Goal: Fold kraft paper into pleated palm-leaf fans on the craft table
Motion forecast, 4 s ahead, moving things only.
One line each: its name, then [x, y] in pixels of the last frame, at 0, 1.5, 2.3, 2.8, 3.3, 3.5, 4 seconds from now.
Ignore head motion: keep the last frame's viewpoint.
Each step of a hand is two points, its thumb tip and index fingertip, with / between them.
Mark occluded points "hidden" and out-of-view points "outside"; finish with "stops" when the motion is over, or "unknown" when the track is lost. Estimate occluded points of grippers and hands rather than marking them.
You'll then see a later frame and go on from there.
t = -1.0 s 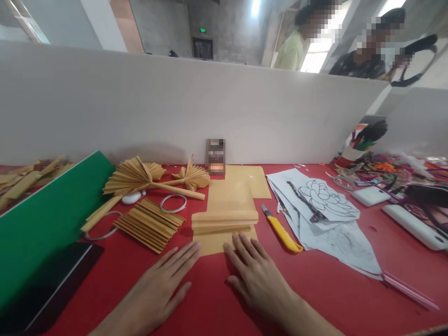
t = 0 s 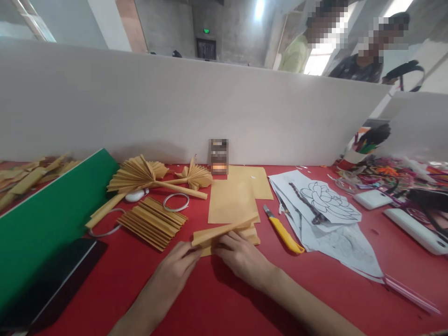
partly pleated kraft paper sheet: [223, 235] [227, 236] [242, 300] [233, 280] [232, 284] stops
left hand: [199, 256]/[208, 251] [189, 269]/[203, 260] [221, 266]/[214, 276] [204, 252]/[212, 253] [210, 266]/[215, 262] [203, 267]/[213, 258] [202, 265]/[213, 256]
right hand: [220, 254]/[214, 254] [242, 252]/[232, 249] [249, 261]/[251, 266] [252, 246]/[246, 245] [254, 256]/[247, 255] stops

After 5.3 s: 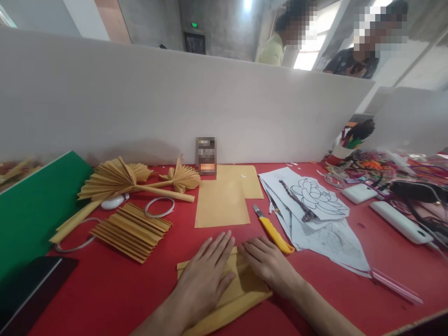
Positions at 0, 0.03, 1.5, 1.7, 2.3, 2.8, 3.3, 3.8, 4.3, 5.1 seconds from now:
partly pleated kraft paper sheet: [227, 287] [228, 288] [230, 292] [230, 290] [230, 290] [230, 291] [231, 291] [217, 296] [212, 297] [221, 300]
left hand: [232, 269]/[236, 241] [233, 271]/[236, 242] [229, 271]/[241, 248] [226, 268]/[240, 248] [225, 269]/[237, 250] [224, 269]/[236, 250] [223, 269]/[238, 249] [192, 289]/[208, 261] [178, 278]/[189, 271] [199, 259]/[201, 263]
right hand: [247, 256]/[238, 251] [247, 256]/[238, 251] [250, 259]/[243, 257] [249, 255]/[242, 254] [252, 258]/[248, 260] [254, 255]/[246, 254] [247, 265]/[234, 250] [226, 276]/[231, 247] [228, 261]/[225, 255] [226, 257]/[222, 257]

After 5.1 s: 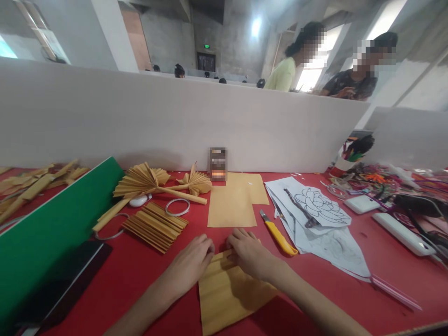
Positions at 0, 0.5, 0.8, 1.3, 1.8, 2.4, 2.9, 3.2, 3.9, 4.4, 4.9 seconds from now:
partly pleated kraft paper sheet: [231, 289] [226, 219] [226, 241] [225, 238] [223, 235] [222, 237] [223, 237] [223, 239] [223, 235] stops
left hand: [212, 253]/[213, 257] [206, 229]/[214, 227] [204, 261]/[215, 256] [212, 250]/[214, 258] [211, 262]/[221, 257] [201, 269]/[228, 255] [206, 270]/[221, 259] [195, 270]/[215, 260] [230, 269]/[244, 245] stops
right hand: [235, 254]/[231, 253] [242, 226]/[238, 232] [241, 260]/[236, 261] [241, 244]/[237, 251] [238, 242]/[235, 251] [240, 249]/[234, 251] [242, 257]/[228, 255] [233, 268]/[221, 255] [250, 262]/[235, 247] [262, 254]/[249, 245] [262, 250]/[250, 242]

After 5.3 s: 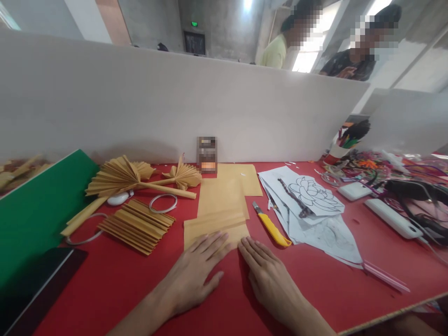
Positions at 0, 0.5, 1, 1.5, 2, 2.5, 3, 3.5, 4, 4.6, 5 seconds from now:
partly pleated kraft paper sheet: [216, 231] [216, 234] [216, 236] [213, 232] [214, 227] [212, 235] [224, 220] [217, 220] stops
left hand: [217, 271]/[232, 245] [192, 280]/[209, 255] [176, 285]/[195, 262] [193, 258]/[203, 253] [204, 251]/[212, 251] [238, 253]/[242, 239] [200, 235]/[200, 222] [201, 235]/[209, 235] [205, 244]/[215, 242] stops
right hand: [258, 268]/[239, 245] [221, 274]/[222, 250] [217, 268]/[212, 252] [229, 251]/[215, 244] [239, 243]/[232, 236] [230, 233]/[228, 235] [233, 232]/[225, 229] [229, 229]/[226, 234] [228, 228]/[223, 233] [228, 235]/[221, 238] [220, 238]/[214, 241]

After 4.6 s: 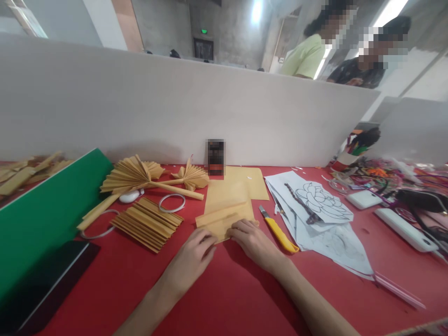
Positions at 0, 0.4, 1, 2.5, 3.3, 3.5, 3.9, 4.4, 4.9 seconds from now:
left hand: [214, 244]/[221, 242] [214, 244]/[222, 241] [199, 252]/[221, 240] [204, 266]/[215, 246] [237, 251]/[247, 226] [237, 251]/[247, 227] [237, 250]/[249, 227] [237, 250]/[249, 227] [228, 259]/[240, 236]
right hand: [235, 237]/[228, 240] [228, 240]/[222, 242] [231, 239]/[222, 241] [244, 251]/[237, 234] [255, 229]/[248, 234] [256, 228]/[248, 233] [256, 225]/[249, 231] [257, 226]/[250, 232] [256, 232]/[250, 235]

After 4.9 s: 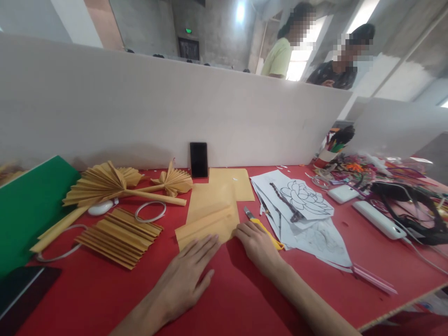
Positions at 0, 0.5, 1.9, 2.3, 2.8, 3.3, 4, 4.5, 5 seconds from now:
partly pleated kraft paper sheet: [206, 229] [206, 233] [194, 239] [194, 239] [194, 239] [199, 239] [202, 232] stops
left hand: [211, 268]/[223, 242] [191, 283]/[204, 255] [199, 166]/[198, 163] [203, 174]/[198, 167] [184, 163]/[181, 156] [185, 265]/[202, 252] [187, 253]/[199, 248] [192, 250]/[199, 250] [190, 246]/[197, 250]
right hand: [241, 236]/[234, 240] [242, 249]/[231, 236] [221, 247]/[213, 234] [223, 246]/[215, 234] [222, 245]/[214, 236] [225, 248]/[218, 245] [209, 198]/[207, 198] [200, 144]/[207, 145] [201, 143]/[206, 146]

